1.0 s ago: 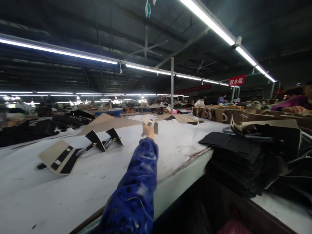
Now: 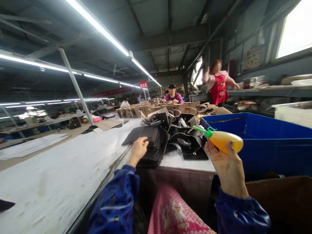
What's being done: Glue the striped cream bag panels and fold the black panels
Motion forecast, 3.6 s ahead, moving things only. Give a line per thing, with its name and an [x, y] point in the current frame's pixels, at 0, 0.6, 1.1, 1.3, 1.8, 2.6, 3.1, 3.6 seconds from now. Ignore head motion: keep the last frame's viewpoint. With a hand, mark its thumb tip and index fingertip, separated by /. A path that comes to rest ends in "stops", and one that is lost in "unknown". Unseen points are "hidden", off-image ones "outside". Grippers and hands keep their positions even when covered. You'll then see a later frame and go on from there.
yellow glue bottle with green nozzle: [223, 141] [234, 144] [234, 146] [234, 146] [209, 146] [187, 156] [185, 154] [184, 174]
striped cream and black bag panel: [179, 143] [188, 139] [192, 135] [188, 135] [181, 170] [174, 178] [183, 177] [186, 165]
left hand: [149, 141]/[147, 138] [180, 140]/[178, 137] [181, 128]/[179, 127] [172, 141]/[171, 141] [160, 176]/[162, 178] [163, 173]/[167, 175] [172, 178]/[171, 172] [172, 179]/[169, 160]
right hand: [228, 139]/[222, 135] [239, 142]/[232, 141] [239, 144]/[233, 143] [238, 144]/[232, 144] [213, 144]/[209, 143] [189, 154]/[186, 154] [187, 154]/[185, 152] [180, 185]/[188, 160]

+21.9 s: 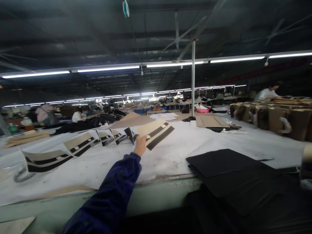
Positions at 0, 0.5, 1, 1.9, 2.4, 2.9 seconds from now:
striped cream and black bag panel: hidden outside outside hidden hidden [290, 216]

